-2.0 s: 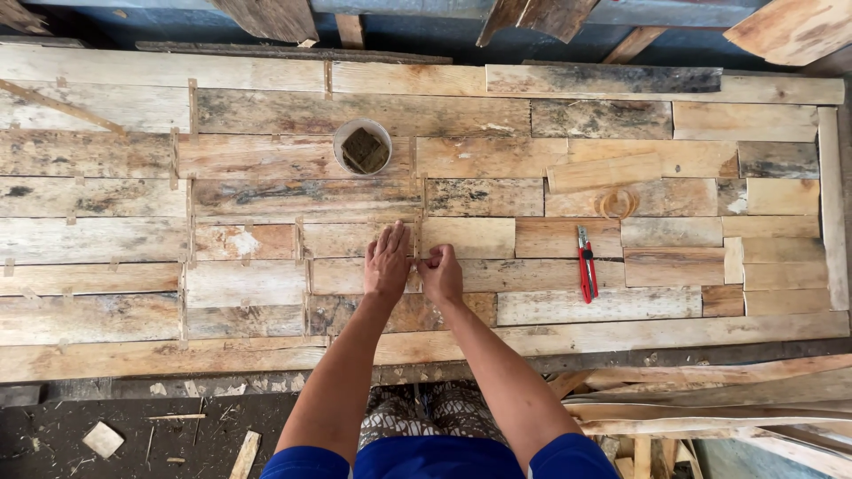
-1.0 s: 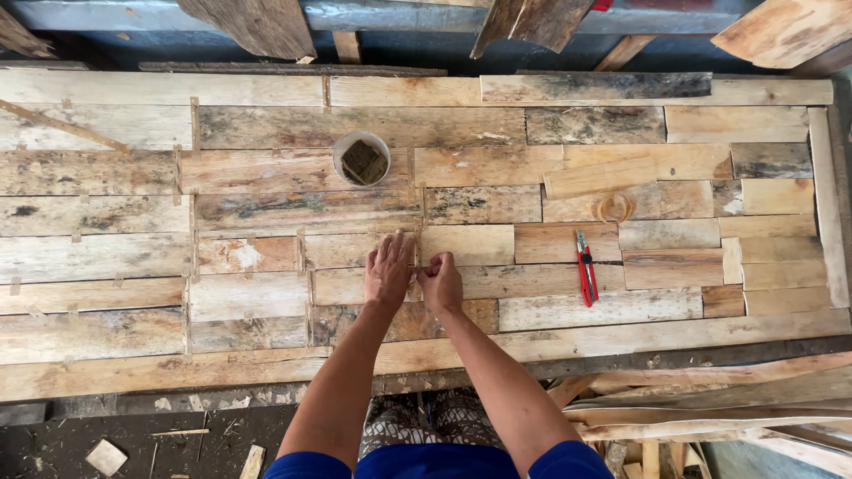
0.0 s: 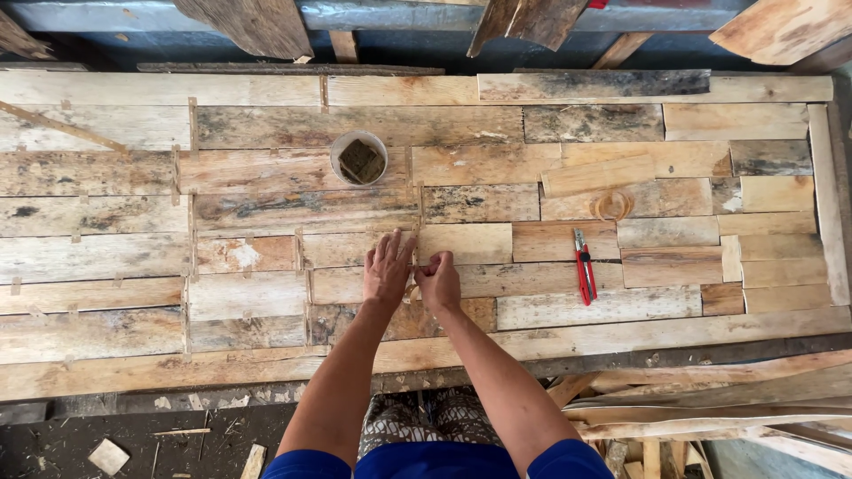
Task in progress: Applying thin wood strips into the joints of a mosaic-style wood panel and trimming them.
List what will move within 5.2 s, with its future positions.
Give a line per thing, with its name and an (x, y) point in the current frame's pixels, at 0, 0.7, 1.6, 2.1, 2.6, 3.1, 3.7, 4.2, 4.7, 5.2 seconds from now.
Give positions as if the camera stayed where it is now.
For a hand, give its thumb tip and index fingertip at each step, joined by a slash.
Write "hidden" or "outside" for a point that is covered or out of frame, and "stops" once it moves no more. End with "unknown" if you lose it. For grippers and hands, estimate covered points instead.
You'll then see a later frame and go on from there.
right hand: (413, 268)/(432, 260) (417, 270)/(433, 259) (425, 269)/(432, 267) (412, 230)/(428, 228) (410, 232)/(429, 230) (412, 229)/(432, 231) (415, 227)/(432, 232) (414, 239)/(434, 242) (418, 247)/(436, 241) (414, 256)/(434, 238)

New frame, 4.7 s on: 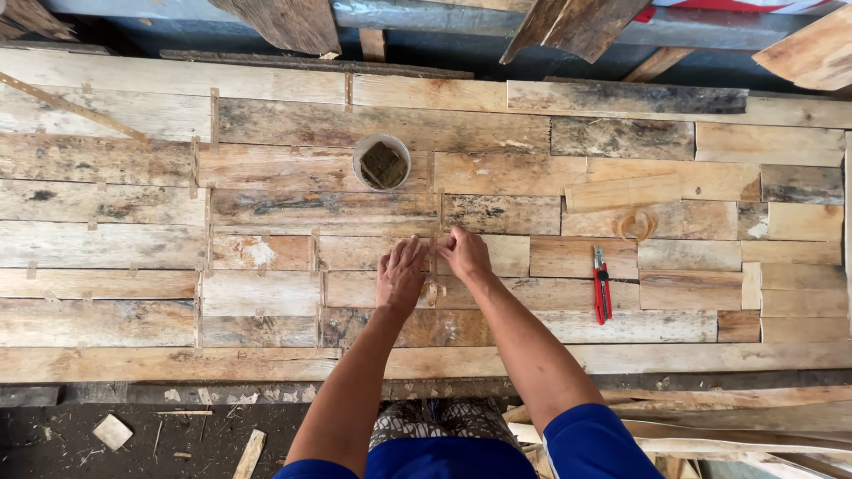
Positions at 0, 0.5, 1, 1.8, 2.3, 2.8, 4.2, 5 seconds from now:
right hand: (434, 252)/(453, 247) (430, 261)/(451, 244) (428, 270)/(450, 243) (431, 271)/(448, 244) (429, 275)/(447, 242) (434, 259)/(451, 245) (427, 237)/(460, 251) (429, 227)/(460, 250)

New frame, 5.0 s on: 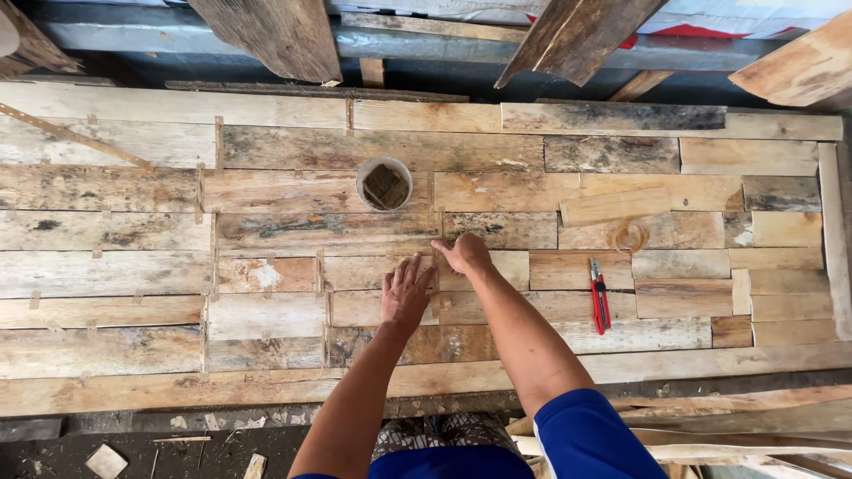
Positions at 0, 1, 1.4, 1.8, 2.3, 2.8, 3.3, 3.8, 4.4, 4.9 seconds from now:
thin tan veneer tape strip: (438, 285) (438, 283) (438, 283) (437, 285) (441, 293) (442, 302) (445, 302) (441, 302) (443, 301) (448, 299)
left hand: (430, 298)/(432, 266) (430, 295)/(424, 260) (430, 292)/(424, 259) (431, 288)/(423, 257) (431, 290)/(424, 266) (438, 314)/(428, 319) (442, 307)/(439, 319) (442, 314)/(438, 319) (452, 315)/(446, 319) (461, 312)/(453, 314)
right hand: (428, 244)/(459, 265) (431, 267)/(453, 261) (432, 276)/(453, 260) (432, 283)/(451, 255) (439, 309)/(447, 258) (440, 292)/(448, 256) (440, 283)/(450, 253) (435, 288)/(450, 254) (434, 289)/(454, 251) (438, 287)/(462, 244)

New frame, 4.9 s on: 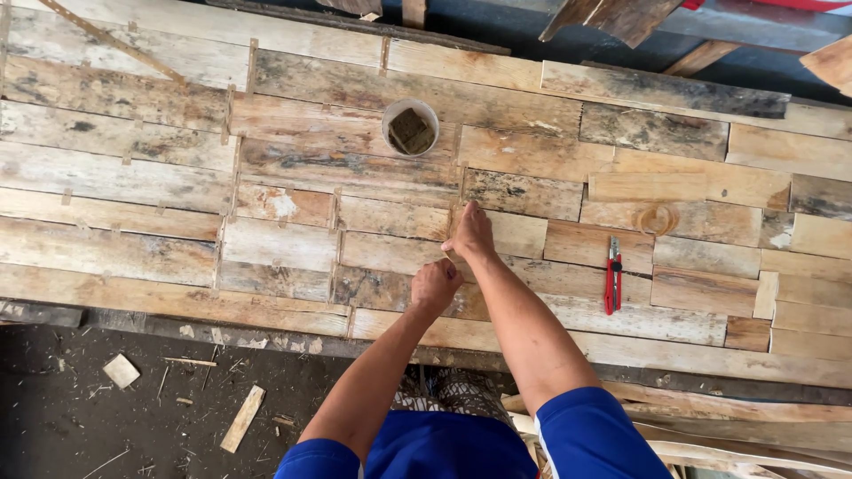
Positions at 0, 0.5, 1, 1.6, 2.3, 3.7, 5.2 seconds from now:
thin tan veneer tape strip: (449, 261) (441, 271) (432, 269) (436, 264) (458, 270) (404, 124) (405, 180)
left hand: (459, 275)/(452, 277) (449, 287)/(446, 289) (429, 276)/(427, 283) (426, 273)/(423, 272) (455, 277)/(455, 277) (407, 147)/(399, 163) (385, 212)/(387, 224)
right hand: (440, 248)/(471, 208) (437, 245)/(461, 210) (440, 253)/(461, 217) (450, 257)/(448, 251) (465, 264)/(468, 264) (406, 142)/(448, 125) (425, 148)/(433, 150)

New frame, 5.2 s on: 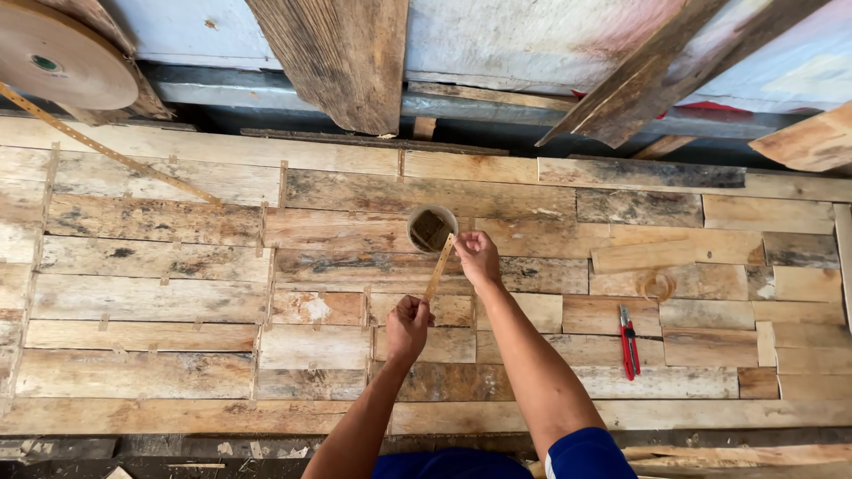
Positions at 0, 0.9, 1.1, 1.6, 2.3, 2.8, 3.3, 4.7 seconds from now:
thin tan veneer tape strip: (439, 267) (483, 319) (491, 337) (485, 358) (481, 363) stops
left hand: (424, 299)/(427, 309) (469, 352)/(467, 354) (478, 375)/(475, 376) (483, 398)/(478, 398) (481, 403)/(476, 402) (481, 404)/(474, 402) (482, 405)/(475, 401) (475, 368)/(470, 347)
right hand: (455, 237)/(460, 238) (496, 282)/(498, 285) (503, 301)/(503, 303) (488, 322)/(492, 323) (483, 326)/(488, 326) (483, 327)/(490, 327) stops

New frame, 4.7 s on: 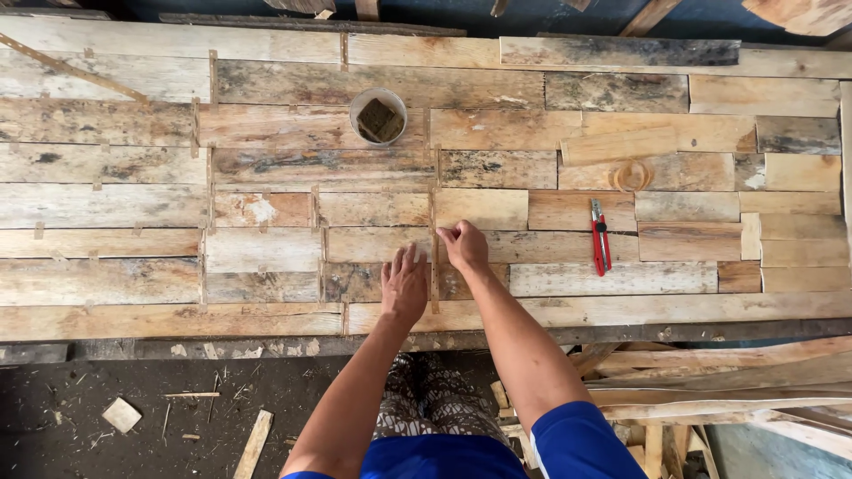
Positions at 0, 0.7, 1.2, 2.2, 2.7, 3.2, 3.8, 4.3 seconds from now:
thin tan veneer tape strip: (434, 270) (436, 271) (439, 269) (438, 269) (437, 271) (436, 271) (440, 280) (447, 283)
left hand: (425, 272)/(422, 252) (420, 277)/(422, 252) (422, 276)/(425, 252) (420, 273)/(430, 264) (421, 273)/(429, 263) (424, 278)/(418, 274) (445, 303)/(439, 309) (457, 305)/(451, 309)
right hand: (436, 229)/(451, 236) (430, 237)/(453, 239) (440, 237)/(454, 238) (433, 255)/(455, 236) (432, 264)/(453, 237) (433, 263)/(453, 238) (431, 265)/(453, 235) (427, 268)/(450, 240)

